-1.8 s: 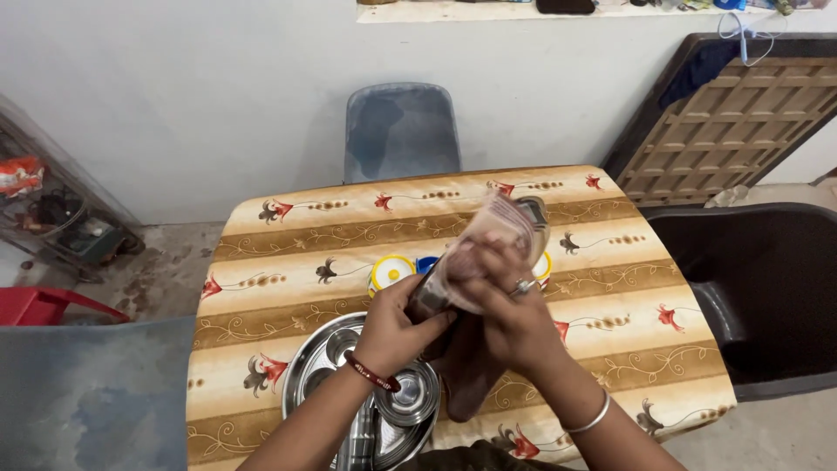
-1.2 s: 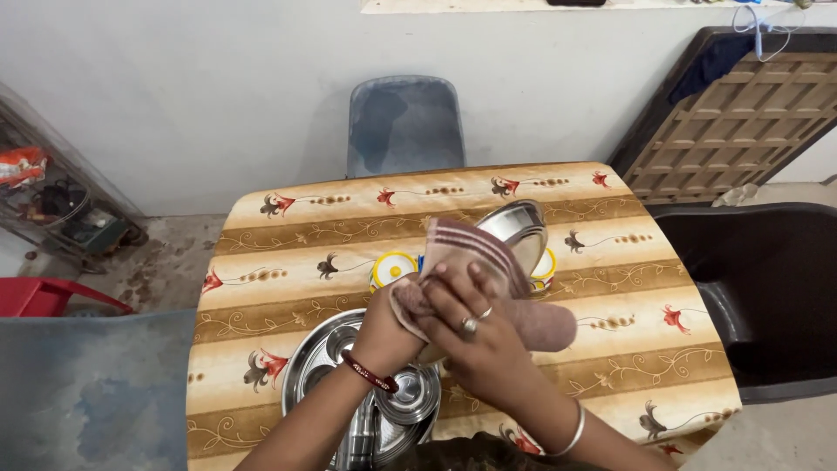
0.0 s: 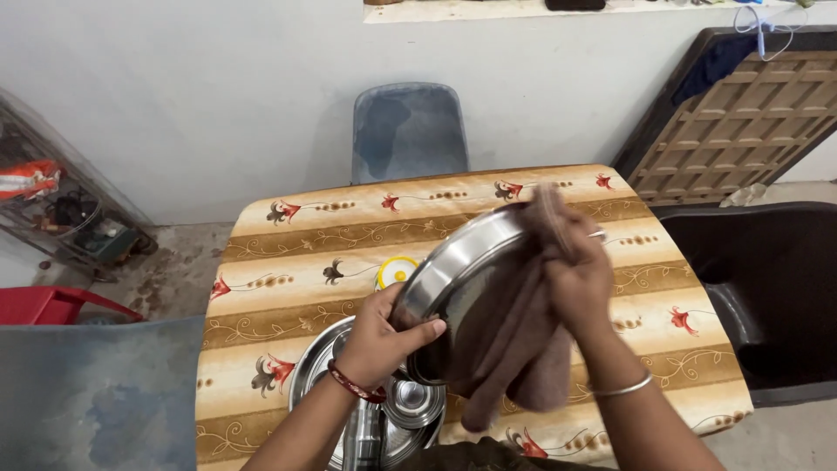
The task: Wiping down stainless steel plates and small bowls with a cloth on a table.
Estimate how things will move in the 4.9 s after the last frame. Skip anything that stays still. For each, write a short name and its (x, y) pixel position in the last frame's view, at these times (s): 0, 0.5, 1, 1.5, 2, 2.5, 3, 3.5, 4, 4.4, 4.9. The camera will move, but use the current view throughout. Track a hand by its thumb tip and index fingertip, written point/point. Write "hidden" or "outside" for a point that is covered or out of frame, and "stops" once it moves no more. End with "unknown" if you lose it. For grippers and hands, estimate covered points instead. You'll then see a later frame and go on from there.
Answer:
round stainless steel plate: (471, 296) (468, 312) (442, 345) (451, 336) (458, 330) (459, 329) (453, 333) (456, 333) (459, 331) (469, 292) (452, 340)
pinkish-brown striped cloth: (534, 311) (552, 316) (475, 301) (514, 321) (523, 330) (521, 330) (509, 324) (516, 323) (525, 330) (521, 370) (507, 297)
left hand: (440, 326)/(437, 301) (426, 352)/(431, 320) (455, 336)/(453, 311) (446, 338)/(445, 310) (446, 341)/(444, 319) (446, 341)/(446, 313) (446, 341)/(446, 319) (449, 342)/(444, 323) (452, 343)/(449, 321) (440, 317)/(434, 297) (459, 338)/(455, 320)
right hand: (549, 251)/(538, 218) (559, 277)/(547, 230) (455, 336)/(429, 319) (519, 292)/(496, 260) (528, 290)/(501, 256) (522, 278)/(507, 250) (519, 289)/(491, 256) (528, 291)/(505, 257) (533, 282)/(512, 256) (530, 321)/(525, 287) (516, 315)/(494, 281)

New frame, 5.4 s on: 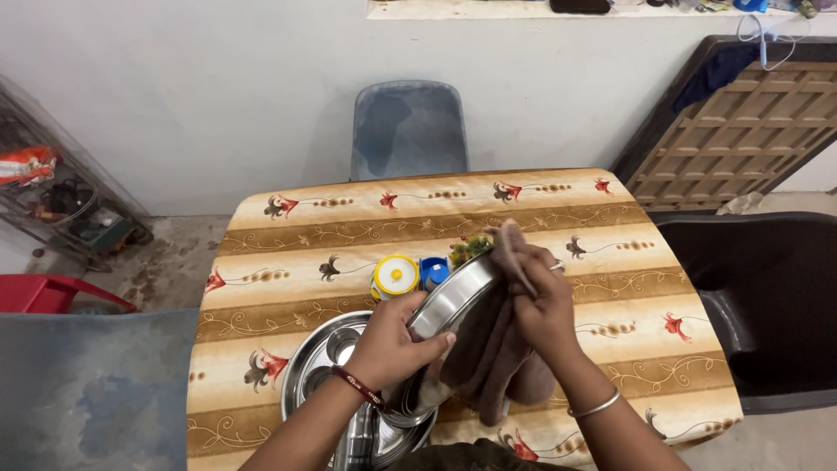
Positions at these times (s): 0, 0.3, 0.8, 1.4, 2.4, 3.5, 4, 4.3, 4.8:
round stainless steel plate: (455, 332) (463, 329) (441, 347) (466, 319) (444, 341) (448, 340) (454, 329) (459, 312) (457, 310)
pinkish-brown striped cloth: (513, 332) (518, 357) (472, 301) (528, 354) (502, 324) (502, 316) (506, 330) (502, 339) (490, 308)
left hand: (450, 340)/(445, 322) (445, 341)/(442, 320) (450, 338)/(448, 308) (431, 335)/(430, 308) (458, 343)/(445, 323) (449, 315)/(451, 312) (432, 308)/(439, 321) (408, 292)/(424, 313) (410, 281)/(425, 308)
right hand: (520, 292)/(505, 262) (526, 316)/(525, 271) (456, 341)/(430, 322) (542, 316)/(543, 269) (510, 307)/(489, 274) (496, 315)/(472, 275) (503, 287)/(490, 257) (498, 330)/(519, 283) (479, 320)/(462, 285)

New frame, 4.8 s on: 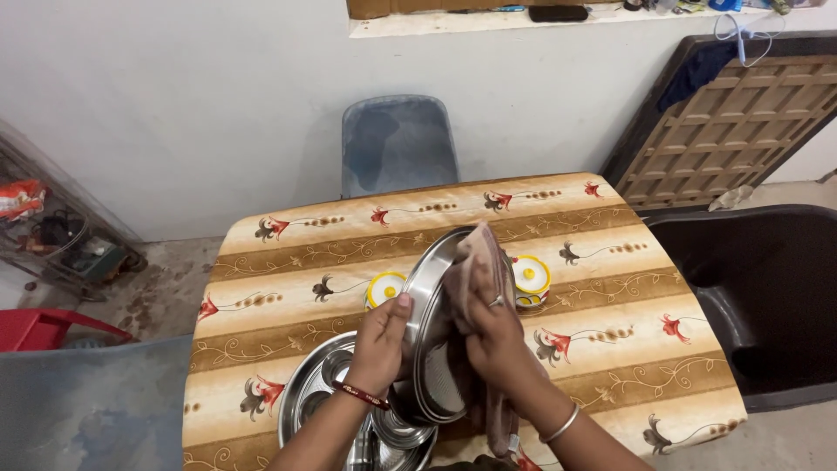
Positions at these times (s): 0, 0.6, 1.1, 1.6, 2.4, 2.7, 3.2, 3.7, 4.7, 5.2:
round stainless steel plate: (451, 324) (439, 310) (444, 314) (450, 322) (428, 296) (445, 316) (427, 304) (434, 313) (428, 310) (444, 333)
pinkish-brown striped cloth: (484, 321) (460, 344) (500, 343) (469, 331) (450, 335) (483, 328) (455, 344) (489, 350) (466, 344) (478, 339)
left hand: (403, 298)/(419, 324) (377, 284)/(398, 305) (390, 291)/(406, 316) (392, 301)/(413, 315) (365, 270)/(384, 294) (391, 294)/(411, 316) (367, 280)/(383, 307) (378, 292)/(402, 312) (369, 292)/(383, 317) (395, 307)/(414, 326)
right hand: (474, 334)/(455, 299) (453, 377)/(418, 347) (493, 326)/(485, 286) (458, 353)/(423, 317) (444, 366)/(411, 334) (474, 328)/(455, 283) (454, 378)/(422, 333) (488, 335)/(477, 293) (473, 376)/(451, 337) (471, 341)/(449, 300)

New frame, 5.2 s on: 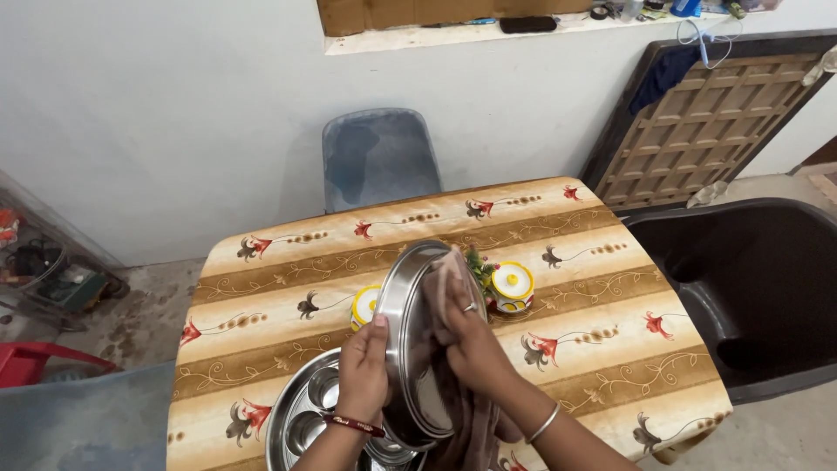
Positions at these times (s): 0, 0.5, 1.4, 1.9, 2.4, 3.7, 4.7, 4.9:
round stainless steel plate: (429, 343) (418, 329) (429, 334) (421, 329) (425, 338) (414, 327) (424, 332) (418, 333)
pinkish-brown striped cloth: (463, 347) (436, 359) (451, 347) (463, 349) (470, 342) (436, 357) (449, 338) (473, 350)
left hand: (379, 319)/(398, 337) (360, 306)/(375, 329) (369, 314)/(393, 325) (358, 311)/(376, 336) (373, 320)/(391, 343) (358, 304)/(372, 329) (366, 314)/(389, 326) (364, 312)/(382, 336)
right hand: (456, 349)/(433, 309) (423, 403)/(392, 370) (439, 378)/(405, 336) (474, 373)/(461, 330) (466, 345)/(449, 306) (445, 408)/(417, 369) (428, 374)/(405, 330) (467, 340)/(448, 303)

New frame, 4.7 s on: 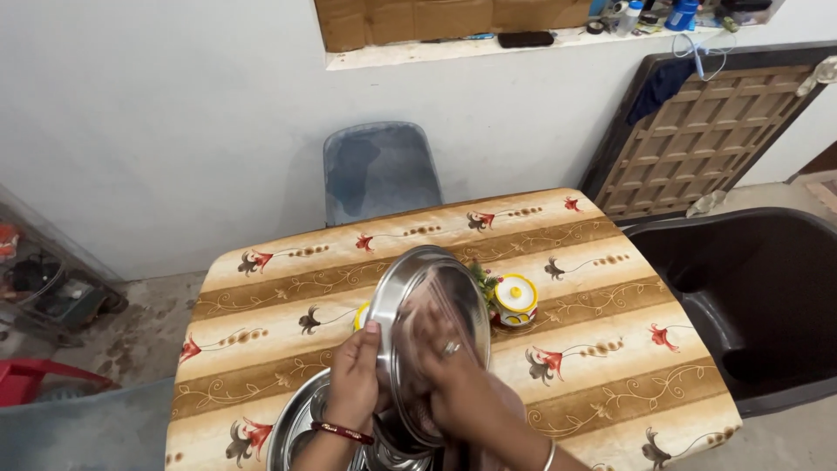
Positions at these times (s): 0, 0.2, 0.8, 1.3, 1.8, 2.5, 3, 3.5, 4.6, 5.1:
round stainless steel plate: (426, 347) (420, 348) (421, 347) (428, 352) (413, 341) (412, 335) (421, 335) (405, 336) (403, 329) (409, 336)
pinkish-brown striped cloth: (451, 353) (475, 365) (464, 361) (448, 361) (440, 377) (434, 381) (470, 371) (492, 385) (491, 400) (483, 401)
left hand: (368, 328)/(390, 341) (365, 327)/(384, 351) (363, 333)/(376, 364) (372, 338)/(387, 362) (349, 326)/(367, 348) (340, 317)/(367, 325) (349, 320)/(375, 334) (307, 325)/(337, 329) (299, 315)/(335, 311) (316, 321)/(347, 320)
right hand: (431, 391)/(407, 345) (469, 355)/(450, 317) (458, 367)/(435, 334) (439, 392)/(405, 349) (446, 428)/(415, 391) (425, 421)/(385, 393) (476, 390)/(450, 348) (504, 409)/(475, 373) (506, 429)/(480, 418) (493, 435)/(460, 425)

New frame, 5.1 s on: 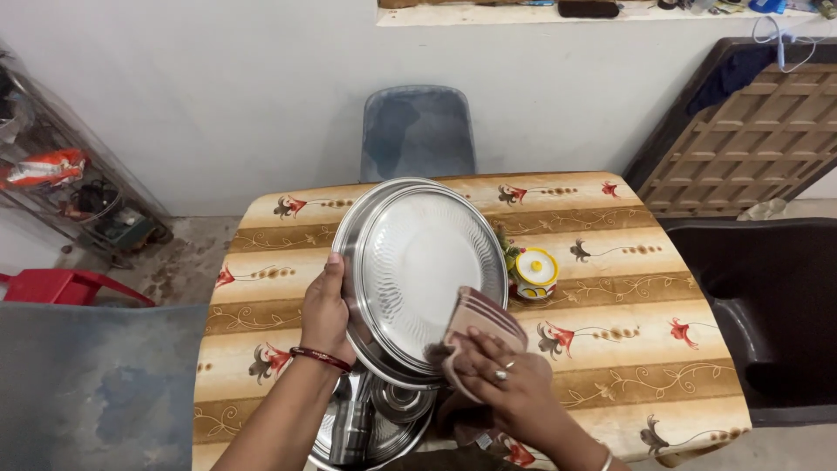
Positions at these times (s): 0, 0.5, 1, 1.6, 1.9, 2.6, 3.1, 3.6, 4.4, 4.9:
round stainless steel plate: (418, 281) (409, 282) (412, 279) (430, 284) (439, 283) (446, 300) (451, 301) (440, 311) (438, 320) (439, 319)
pinkish-brown striped cloth: (481, 351) (476, 355) (468, 353) (487, 314) (481, 300) (491, 310) (470, 292) (488, 324) (486, 326) (475, 300)
left hand: (333, 255)/(362, 260) (325, 259)/(351, 270) (330, 256)/(360, 267) (335, 264)/(360, 276) (359, 264)/(383, 285) (376, 274)/(401, 284) (379, 277)/(399, 289) (384, 277)/(402, 301) (386, 287)/(400, 311) (389, 281)/(410, 305)
right hand: (487, 383)/(457, 368) (479, 398)/(445, 376) (466, 398)/(434, 376) (486, 341)/(458, 306) (477, 303)/(454, 266) (481, 286)/(465, 246) (440, 317)/(401, 287) (481, 282)/(469, 237) (480, 270)/(472, 218) (466, 277)/(426, 233)

